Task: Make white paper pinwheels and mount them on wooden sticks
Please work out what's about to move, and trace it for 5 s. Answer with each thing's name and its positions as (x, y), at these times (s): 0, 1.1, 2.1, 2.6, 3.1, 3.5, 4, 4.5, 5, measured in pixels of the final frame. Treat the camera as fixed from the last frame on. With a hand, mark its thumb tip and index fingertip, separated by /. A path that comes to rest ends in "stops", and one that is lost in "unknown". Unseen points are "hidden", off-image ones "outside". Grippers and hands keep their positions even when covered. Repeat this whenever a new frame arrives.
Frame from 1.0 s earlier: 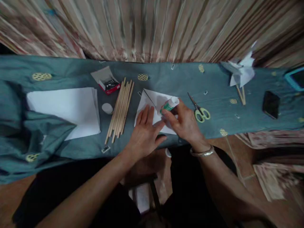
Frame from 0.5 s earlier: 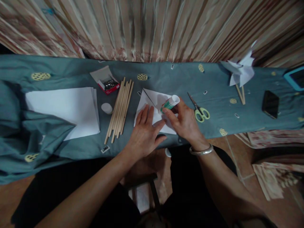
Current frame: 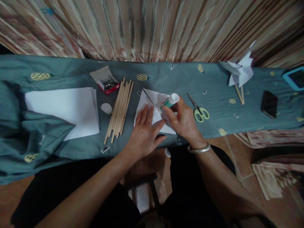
green and white glue stick: (170, 102) (166, 101) (155, 104) (136, 113) (135, 116) (133, 120) (126, 121) (103, 108) (108, 109)
white glue stick cap: (106, 108) (106, 108) (106, 109) (106, 109) (112, 114) (115, 118) (106, 125) (93, 121) (102, 124)
left hand: (164, 136)/(165, 122) (163, 137)/(165, 121) (112, 112)/(115, 98) (108, 113)/(106, 103) (115, 118)/(114, 106) (119, 124)/(118, 110) (119, 129)/(117, 117) (100, 119)/(94, 117) (158, 134)/(160, 125)
right hand: (163, 107)/(166, 104) (158, 108)/(161, 104) (162, 102)/(159, 101) (144, 116)/(142, 109) (142, 118)/(140, 111) (138, 122)/(137, 115) (130, 125)/(129, 117) (177, 110)/(171, 106) (177, 121)/(166, 114)

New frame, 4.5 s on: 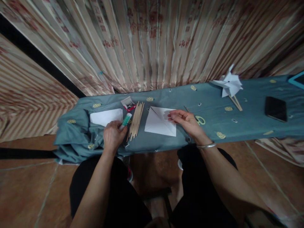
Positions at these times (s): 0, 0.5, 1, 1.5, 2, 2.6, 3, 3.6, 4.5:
left hand: (125, 126)/(122, 125) (163, 136)/(164, 129) (161, 132)/(162, 132) (160, 137)/(165, 132) stops
right hand: (171, 117)/(169, 115) (177, 126)/(168, 122) (172, 130)/(168, 124) (166, 129)/(166, 130) (164, 128)/(165, 127) (164, 129)/(164, 127) (164, 129)/(164, 128) (165, 129)/(160, 125) (171, 120)/(165, 112)

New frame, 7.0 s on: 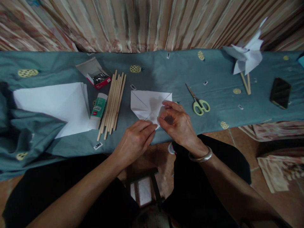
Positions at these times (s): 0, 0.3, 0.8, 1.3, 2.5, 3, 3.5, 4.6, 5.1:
white paper square for pinwheel: (152, 113) (152, 113) (152, 113) (151, 113) (154, 111) (158, 111) (158, 111) (158, 114) (157, 114)
left hand: (155, 133)/(158, 128) (154, 132)/(158, 127) (154, 132)/(157, 127) (154, 132)/(158, 127) (155, 132)/(157, 126) (137, 115)/(145, 113) (161, 133)/(161, 130) (155, 137)/(157, 133) (153, 137)/(160, 129)
right hand: (161, 119)/(160, 120) (161, 118)/(160, 120) (160, 118)/(158, 120) (159, 118)/(152, 115) (166, 99)/(162, 88) (175, 113)/(173, 109) (174, 120)/(174, 111) (166, 128)/(165, 126) (163, 121)/(163, 122)

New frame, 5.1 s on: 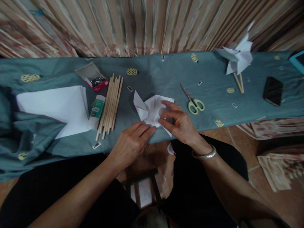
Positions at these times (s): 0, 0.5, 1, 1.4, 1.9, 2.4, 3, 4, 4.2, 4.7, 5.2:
left hand: (149, 136)/(156, 128) (150, 135)/(154, 129) (150, 133)/(154, 128) (149, 133)/(153, 128) (149, 133)/(154, 128) (149, 133)/(154, 128) (149, 133)/(153, 128) (137, 115)/(145, 110) (156, 136)/(157, 129) (152, 132)/(153, 130) (150, 131)/(153, 128)
right hand: (159, 121)/(159, 121) (157, 121)/(157, 119) (157, 119)/(156, 119) (157, 119)/(156, 119) (156, 120)/(150, 114) (160, 124)/(149, 116) (159, 123)/(147, 116) (170, 118)/(169, 112) (170, 119)/(168, 113) (175, 118)/(165, 114) (162, 124)/(158, 119)

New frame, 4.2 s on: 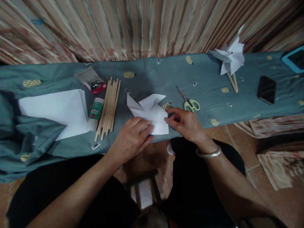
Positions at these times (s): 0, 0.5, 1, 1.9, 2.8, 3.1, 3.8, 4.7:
left hand: (153, 136)/(153, 129) (149, 132)/(150, 130) (147, 131)/(150, 128) (148, 131)/(152, 128) (146, 130)/(153, 127) (147, 129)/(153, 127) (146, 128)/(152, 126) (142, 160)/(142, 155)
right hand: (167, 119)/(165, 114) (171, 118)/(161, 115) (159, 124)/(154, 120) (153, 120)/(150, 117) (153, 120)/(146, 117) (153, 119)/(146, 116) (152, 122)/(145, 117) (152, 122)/(144, 117)

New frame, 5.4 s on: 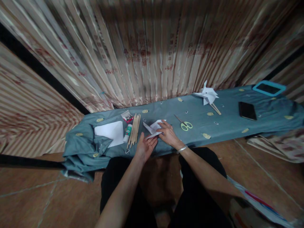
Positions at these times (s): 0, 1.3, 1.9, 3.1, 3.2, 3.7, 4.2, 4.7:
left hand: (144, 132)/(152, 134) (155, 129)/(154, 127) (156, 129)/(153, 127) (154, 128)/(151, 126) (154, 127)/(151, 125) (155, 129)/(153, 126) stops
right hand: (161, 134)/(155, 133) (153, 144)/(153, 129) (154, 141)/(153, 131) (158, 137)/(157, 122) (161, 132)/(165, 115) (155, 129)/(158, 121) (154, 128)/(157, 125) (155, 128)/(156, 125)

